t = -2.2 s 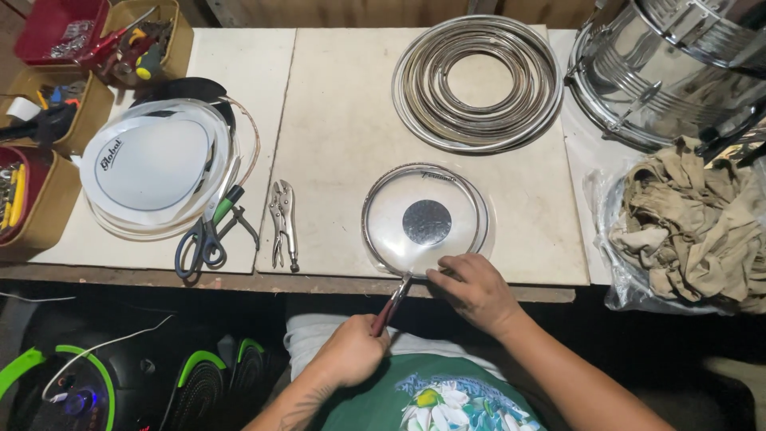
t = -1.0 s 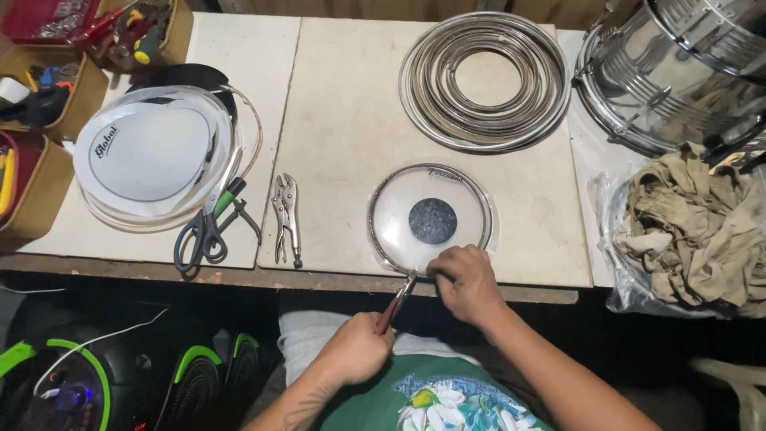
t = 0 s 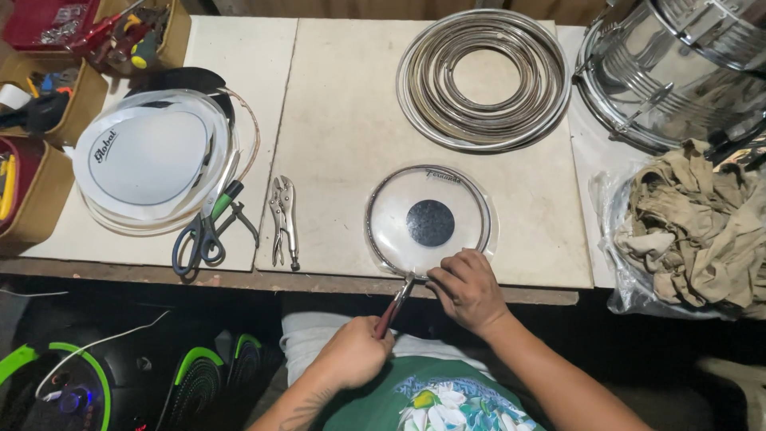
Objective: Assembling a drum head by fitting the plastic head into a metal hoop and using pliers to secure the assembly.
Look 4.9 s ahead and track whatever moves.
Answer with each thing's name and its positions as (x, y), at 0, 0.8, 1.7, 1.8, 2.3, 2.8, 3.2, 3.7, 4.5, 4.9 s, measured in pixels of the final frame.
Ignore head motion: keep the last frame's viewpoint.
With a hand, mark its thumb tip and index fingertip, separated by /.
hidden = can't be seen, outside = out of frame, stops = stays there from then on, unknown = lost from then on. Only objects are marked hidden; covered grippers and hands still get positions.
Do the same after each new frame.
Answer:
left hand: (388, 338)/(381, 349) (400, 344)/(395, 354) (375, 344)/(363, 342) (376, 344)/(365, 342) (385, 344)/(370, 352) (394, 346)/(379, 350) (393, 347)/(380, 347) (390, 347)/(380, 347) (390, 348)/(376, 349) (386, 348)/(374, 346)
right hand: (429, 279)/(431, 271) (429, 279)/(431, 273) (429, 281)/(425, 272) (429, 282)/(424, 273) (431, 280)/(422, 272) (426, 280)/(421, 273) (426, 283)/(420, 273) (425, 283)/(420, 274) (428, 220)/(436, 181) (442, 209)/(454, 177)

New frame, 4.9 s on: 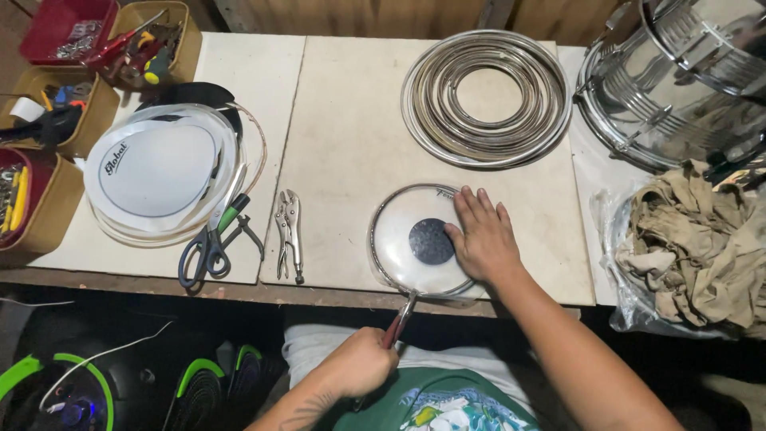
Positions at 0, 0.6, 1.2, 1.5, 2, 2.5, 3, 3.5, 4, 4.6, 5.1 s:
clear drum head with black dot and metal hoop: (429, 241) (434, 238) (433, 236) (437, 234) (435, 236) (432, 236) (431, 220) (439, 224) stops
left hand: (388, 363)/(376, 361) (392, 359)/(381, 368) (386, 358)/(375, 366) (379, 369)/(377, 368) (376, 361)/(378, 364) (377, 354)/(374, 364) (375, 357)/(377, 356) (392, 351)/(393, 358) (400, 349)/(390, 364) (391, 368)/(397, 362) (390, 362)/(379, 357)
right hand: (445, 224)/(457, 193) (475, 200)/(478, 214) (472, 194)/(479, 215) (487, 191)/(485, 208) (487, 197)/(488, 216) (482, 195)/(485, 218) (519, 245)/(476, 223) (431, 283)/(432, 280) (434, 281)/(443, 287) stops

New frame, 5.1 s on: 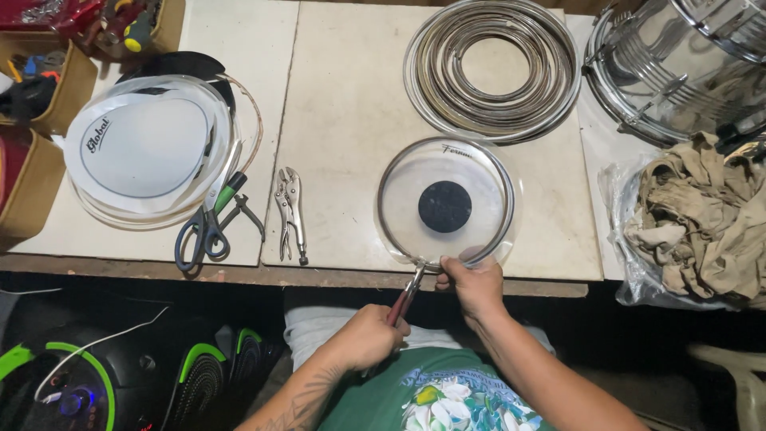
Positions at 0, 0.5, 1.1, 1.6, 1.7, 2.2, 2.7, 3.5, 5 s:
left hand: (399, 341)/(388, 337) (404, 338)/(391, 336) (399, 333)/(391, 328) (397, 331)/(387, 332) (400, 334)/(388, 338) (405, 334)/(394, 342) (405, 338)/(391, 331) (401, 329)/(395, 334) (409, 338)/(404, 341)

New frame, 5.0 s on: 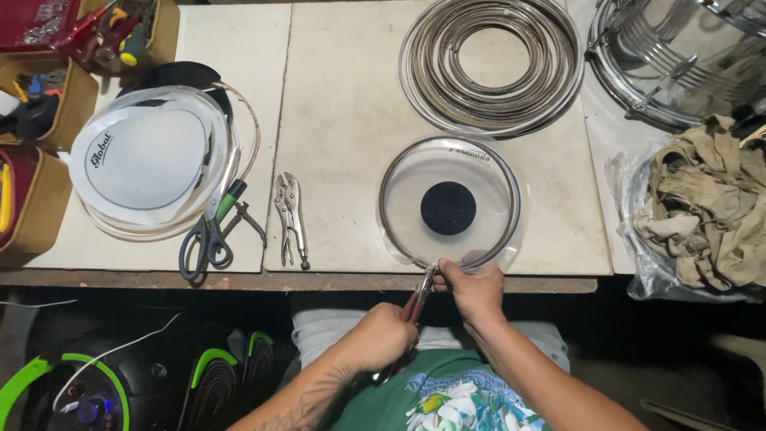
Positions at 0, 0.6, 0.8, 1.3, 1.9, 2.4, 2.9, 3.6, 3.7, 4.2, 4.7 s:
pliers with dark red handles: (416, 302) (415, 303) (416, 303) (416, 302) (418, 297) (429, 282) (428, 280) (430, 285) stops
left hand: (410, 340)/(405, 344) (408, 341)/(399, 344) (410, 340)/(397, 339) (406, 339)/(402, 342) (413, 326)/(406, 336) (419, 312)/(425, 320) (427, 289)/(435, 304) (315, 238)/(286, 227) (310, 239)/(283, 228) (295, 247)/(272, 233) (295, 245)/(282, 234)
right hand: (441, 260)/(447, 266) (442, 258)/(445, 264) (442, 259)/(449, 264) (441, 261)/(444, 262) (458, 305)/(458, 309) (393, 384)/(377, 348) (401, 347)/(364, 347) (394, 342)/(417, 353) (394, 339)/(418, 353) (392, 337)/(416, 354) (384, 346)/(403, 355)

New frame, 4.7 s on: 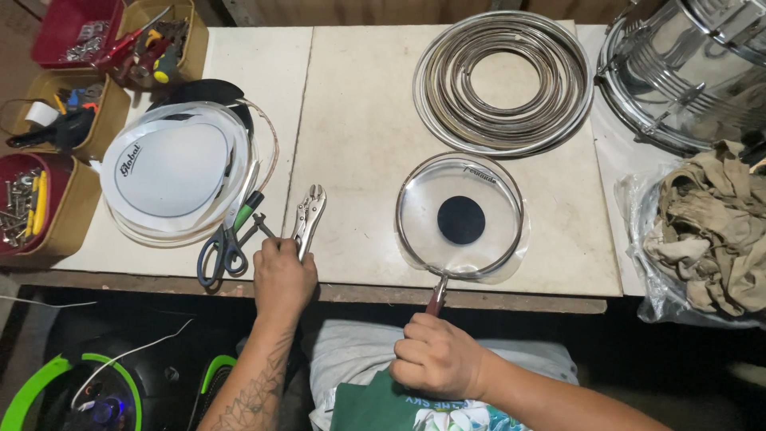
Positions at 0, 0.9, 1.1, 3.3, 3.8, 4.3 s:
clear drum head with black dot and metal hoop: (461, 219) (456, 226) (452, 232) hidden hidden (472, 247)
pliers with dark red handles: (436, 302) (435, 310) (431, 314) hidden hidden (447, 320)
long-nose pliers with red and black handles: (132, 40) (132, 40) (132, 40) (112, 29) (98, 29) outside
left hand: (306, 256)/(294, 245) (383, 284)/(382, 292) (285, 259)/(283, 261) (120, 61)/(131, 65) (75, 33)/(84, 39) outside
right hand: (392, 357)/(410, 367) (397, 371)/(417, 378) (395, 377)/(416, 382) unknown

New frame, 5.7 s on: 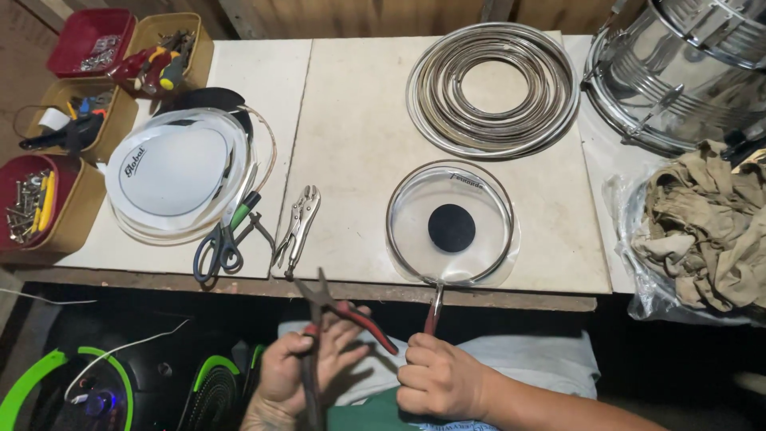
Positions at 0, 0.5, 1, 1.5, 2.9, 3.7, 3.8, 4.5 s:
pliers with dark red handles: (432, 316) (432, 316) (431, 322) (440, 334) (441, 338) (448, 351) (450, 354) (459, 361)
long-nose pliers with red and black handles: (326, 311) (358, 337) (372, 333) (393, 327) (407, 324) (412, 322) stops
left hand: (309, 343)/(349, 308) (352, 374)/(374, 325) (387, 363)/(381, 362) (387, 362)/(401, 341) (404, 360)/(420, 329) (406, 349)/(421, 339) (407, 347)/(420, 341) (408, 348)/(414, 350)
right hand: (395, 383)/(419, 394) (394, 381)/(415, 391) (402, 394)/(425, 402) (410, 403)/(443, 418) (422, 429)/(439, 424) (428, 423)/(429, 427) (430, 428)/outside outside

